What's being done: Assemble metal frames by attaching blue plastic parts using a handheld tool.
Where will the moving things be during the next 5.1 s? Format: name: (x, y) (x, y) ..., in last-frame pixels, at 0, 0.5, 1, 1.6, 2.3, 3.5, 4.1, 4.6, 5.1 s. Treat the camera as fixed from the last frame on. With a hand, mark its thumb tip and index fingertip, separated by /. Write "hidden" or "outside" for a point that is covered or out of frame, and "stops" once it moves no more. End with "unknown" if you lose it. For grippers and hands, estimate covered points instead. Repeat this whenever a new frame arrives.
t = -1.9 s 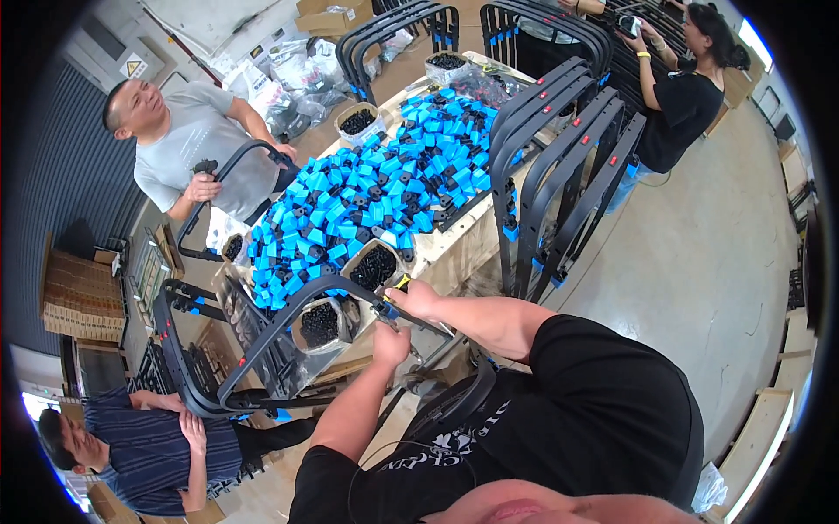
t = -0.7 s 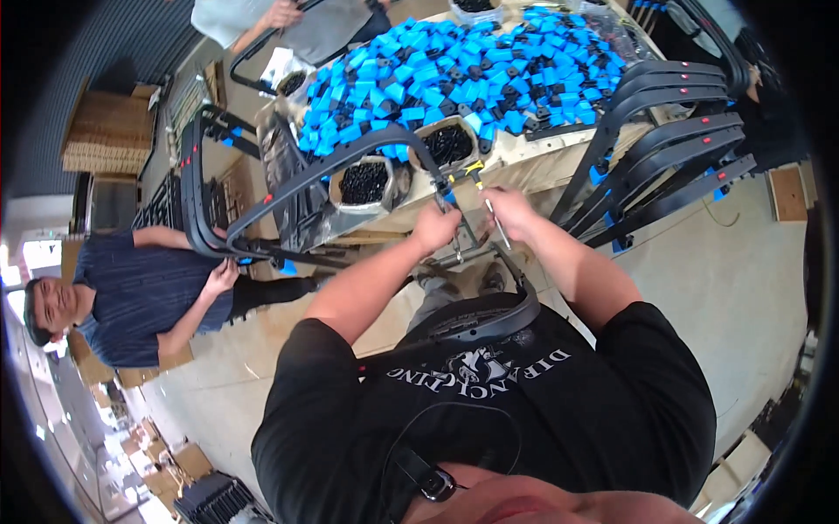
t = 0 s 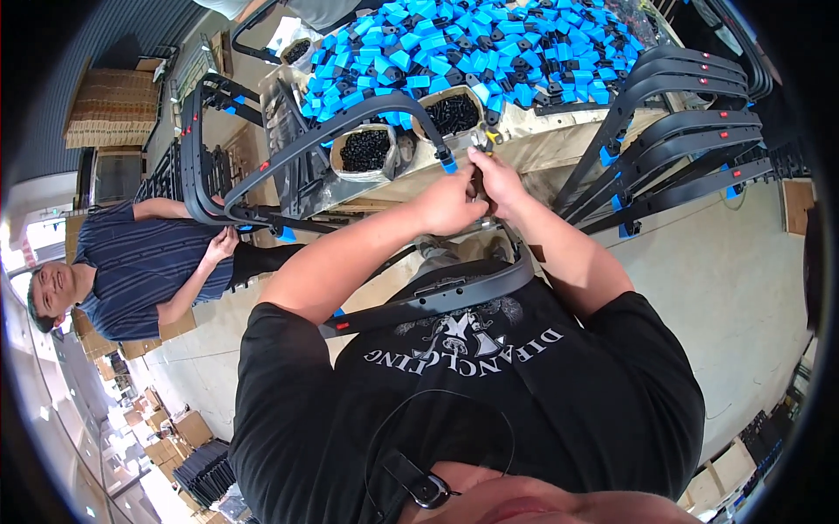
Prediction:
black metal frame with blue clips: (439, 301) (425, 285) (384, 221) (381, 126) (383, 129) (383, 140) (396, 207) (502, 258) (731, 213)
yellow and black T-handle wrench: (490, 138) (483, 118) (442, 119) stops
silver ratchet wrench: (477, 164) (477, 115) stops
left hand: (482, 204)/(474, 183) (345, 302)/(333, 261) (320, 222)/(307, 213) (321, 232)/(309, 233) (324, 229)/(324, 237) (330, 227)/(319, 219) (333, 260)/(324, 247) (396, 293)/(390, 275) (545, 275)/(545, 256)
right hand: (473, 150)/(468, 161) (480, 134)/(487, 123) (484, 97)/(489, 89) (491, 164)/(511, 160) (495, 171)/(515, 176) (492, 183)/(505, 163) (493, 238)/(509, 222) (591, 294)/(599, 278) (716, 328)/(720, 322)

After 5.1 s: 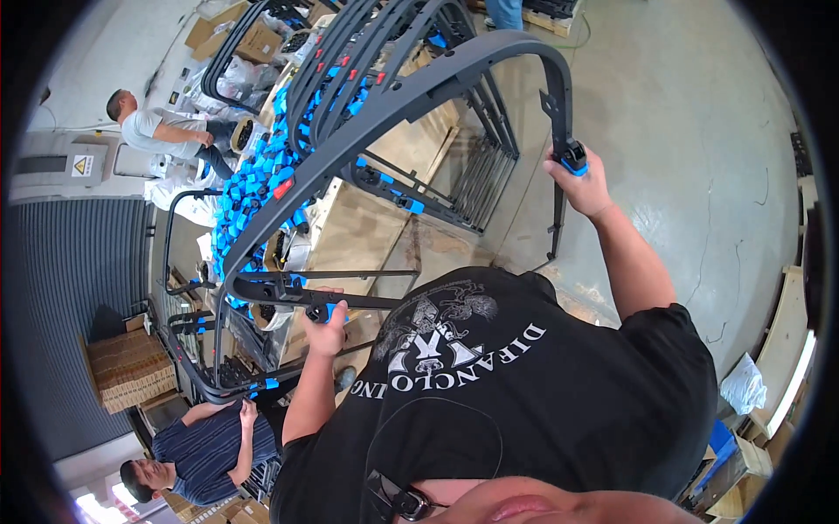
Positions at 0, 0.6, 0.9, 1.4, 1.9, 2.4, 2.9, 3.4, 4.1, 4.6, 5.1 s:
black metal frame with blue clips: (371, 121) (438, 96) (454, 81) (445, 77) (418, 81) stops
black metal frame with blue clips: (220, 314) (220, 314) (220, 314) (220, 314) (220, 314) (224, 308) (285, 339) (318, 350) (349, 380) (328, 382) (330, 390)
left hand: (344, 304)/(335, 293) (431, 251)/(410, 239) (453, 230)/(432, 221) (462, 220)/(444, 222) (377, 312)/(372, 322) (232, 352)/(215, 353) (301, 407)/(294, 412) (317, 407)/(319, 410) (334, 425)/(321, 410) (330, 426)/(308, 418) (288, 416)/(283, 410)
right hand: (547, 169)/(551, 158) (546, 92)/(551, 92) (532, 74)/(540, 68) (531, 60)/(525, 50) (558, 255)/(558, 253) (517, 253)/(520, 249) (332, 298)/(347, 276) (354, 317)/(367, 301) (397, 319)/(381, 295) (354, 354)/(336, 315) (346, 355)/(363, 345)

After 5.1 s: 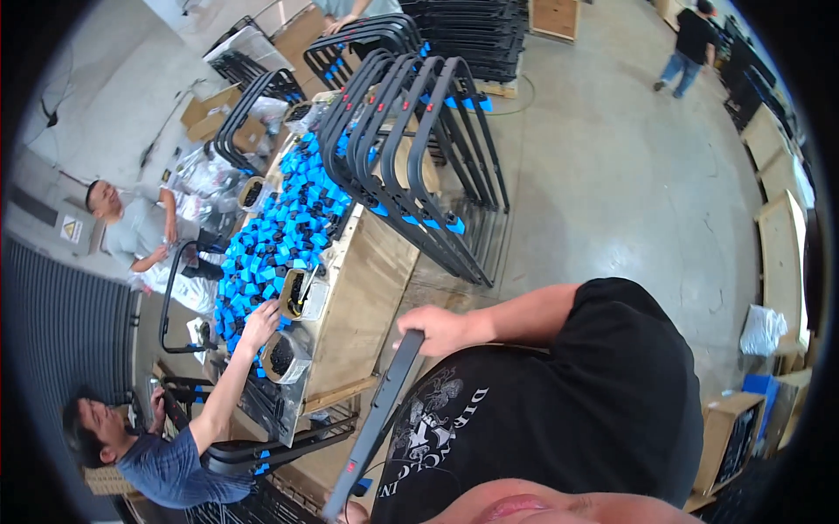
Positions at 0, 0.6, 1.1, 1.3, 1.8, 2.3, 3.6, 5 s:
black metal frame with blue clips: (378, 417) (477, 174) (491, 127) (482, 121) (474, 124) (471, 136) stops
black metal frame with blue clips: (206, 435) (206, 435) (206, 435) (206, 435) (206, 435) (206, 435) (206, 435) (290, 478)
black metal frame with blue clips: (199, 439) (199, 439) (199, 439) (199, 439) (199, 439) (199, 439) (199, 439) (278, 463)
left hand: (321, 474)/(312, 471) (442, 294)/(442, 295) (480, 222)/(478, 227) (486, 212)/(484, 218) (480, 209)/(474, 213) (444, 294)/(436, 305) (484, 515)/(487, 514) (271, 516)/(247, 512)
right hand: (400, 354)/(417, 339) (530, 105)/(523, 103) (528, 81)/(517, 76) (510, 74)/(499, 70) (498, 74)/(489, 65) (573, 237)/(574, 237) (281, 457)/(271, 445) (350, 509)/(345, 497)

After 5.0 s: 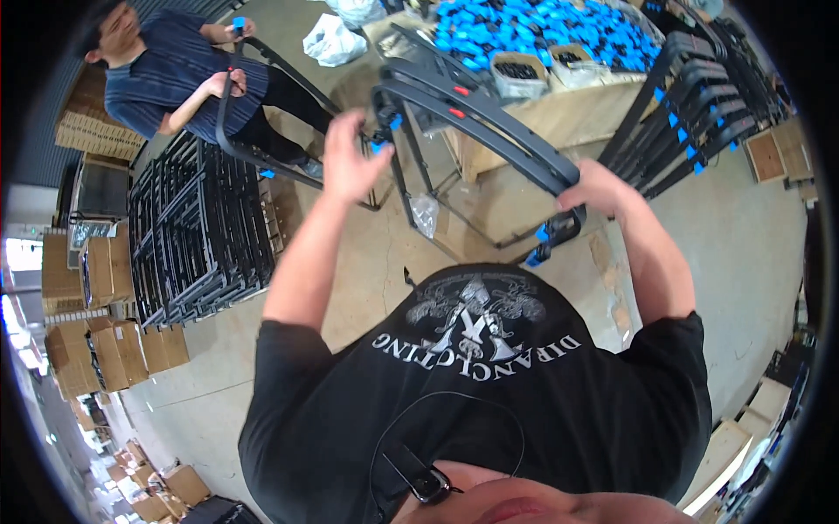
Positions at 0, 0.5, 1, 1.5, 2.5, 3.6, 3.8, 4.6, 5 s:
black metal frame with blue clips: (478, 134) (547, 163) (555, 160) (555, 87) (545, 65) (499, 63) stops
black metal frame with blue clips: (485, 110) (548, 143) (558, 139) (558, 67) (542, 36) stops
yellow and black T-handle wrench: hidden hidden hidden hidden hidden hidden hidden (559, 69) (588, 36)
left hand: (388, 151)/(366, 118) (479, 171)/(483, 133) (481, 158)/(482, 127) (506, 91)/(507, 60) (493, 71)/(484, 60) (450, 76)/(426, 52) (524, 89)/(519, 75) (560, 212)/(548, 212) (551, 208)/(540, 213)
right hand: (561, 207)/(559, 193) (647, 176)/(632, 151) (643, 145)/(641, 121) (634, 79)/(624, 54) (618, 52)/(617, 38) (623, 137)/(624, 138) (622, 134)/(621, 136) (573, 72)/(558, 65) (598, 44)/(592, 40)

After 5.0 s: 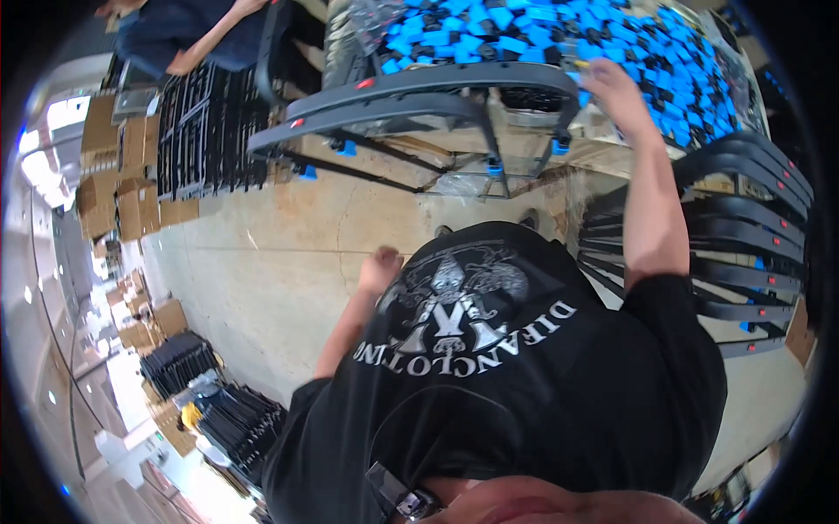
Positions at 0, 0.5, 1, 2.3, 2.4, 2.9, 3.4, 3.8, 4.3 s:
yellow and black T-handle wrench: (577, 65) (411, 191) (320, 171) (334, 140) (335, 140) (339, 138) (337, 140) stops
silver ratchet wrench: (587, 81) (434, 217) (389, 210) (422, 211) (415, 214) (398, 199) (369, 149) (361, 154) (350, 177)
left hand: (399, 257)/(394, 253) (370, 201)/(383, 197) (319, 180)/(324, 174) (330, 131)/(332, 128) (334, 131)/(335, 129) (340, 131)/(344, 136) (342, 132)/(342, 144) stops
right hand: (586, 83)/(586, 73) (432, 220)/(430, 206) (378, 221)/(393, 201) (416, 224)/(428, 205) (411, 227)/(422, 209) (391, 209)/(399, 200) (365, 159)/(375, 149) (351, 162)/(360, 163) (340, 159)/(344, 166)

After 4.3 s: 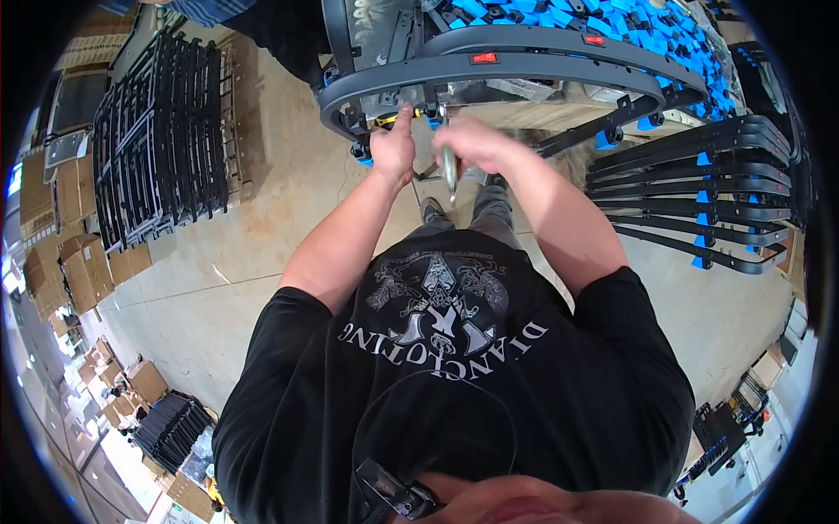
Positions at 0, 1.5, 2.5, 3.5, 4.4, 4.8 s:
silver ratchet wrench: (448, 160) (459, 118) (449, 129) (446, 150) (447, 130) (447, 126)
right hand: (432, 136)/(435, 147) (458, 129)/(465, 119) (440, 133)/(449, 133) (437, 144)/(442, 148) (438, 147)/(445, 146) (444, 147)/(454, 146)

